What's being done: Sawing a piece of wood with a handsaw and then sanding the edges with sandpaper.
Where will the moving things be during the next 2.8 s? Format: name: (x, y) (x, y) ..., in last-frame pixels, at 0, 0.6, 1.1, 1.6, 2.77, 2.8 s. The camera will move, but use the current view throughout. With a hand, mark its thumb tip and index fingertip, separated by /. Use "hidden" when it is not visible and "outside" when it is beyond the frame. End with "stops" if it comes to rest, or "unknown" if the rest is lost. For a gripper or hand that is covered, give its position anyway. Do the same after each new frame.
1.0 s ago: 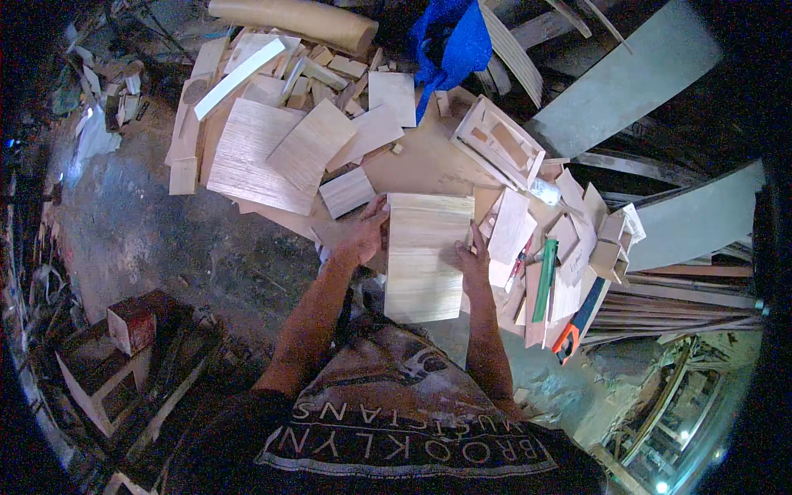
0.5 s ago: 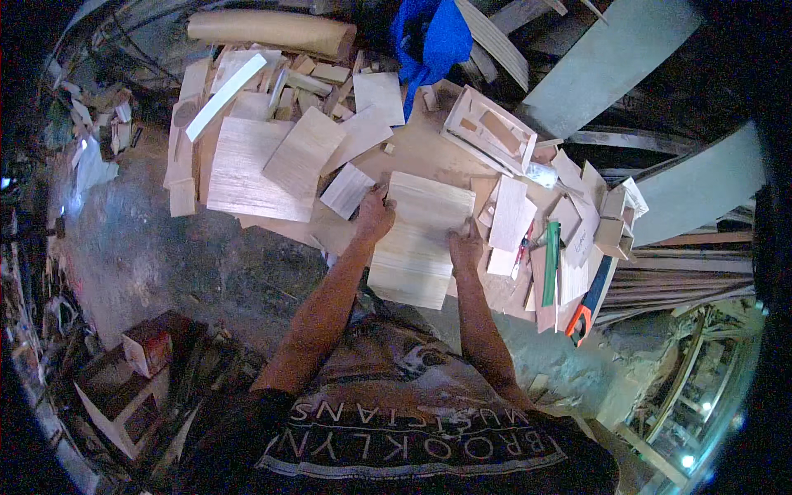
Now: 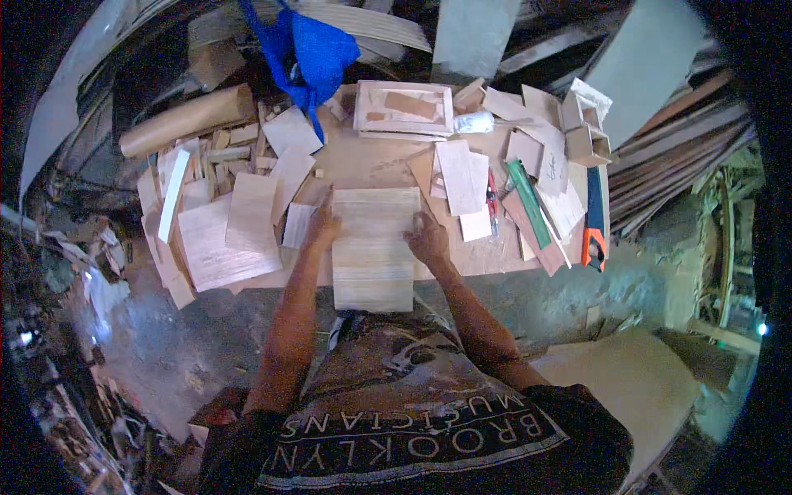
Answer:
left hand: (343, 215)/(332, 182) (331, 220)/(329, 187) (334, 224)/(332, 190) (330, 223)/(331, 189) (323, 223)/(315, 212) (324, 224)/(315, 212)
right hand: (407, 235)/(419, 213) (414, 248)/(412, 192) (417, 242)/(409, 192) (408, 228)/(402, 186) stops

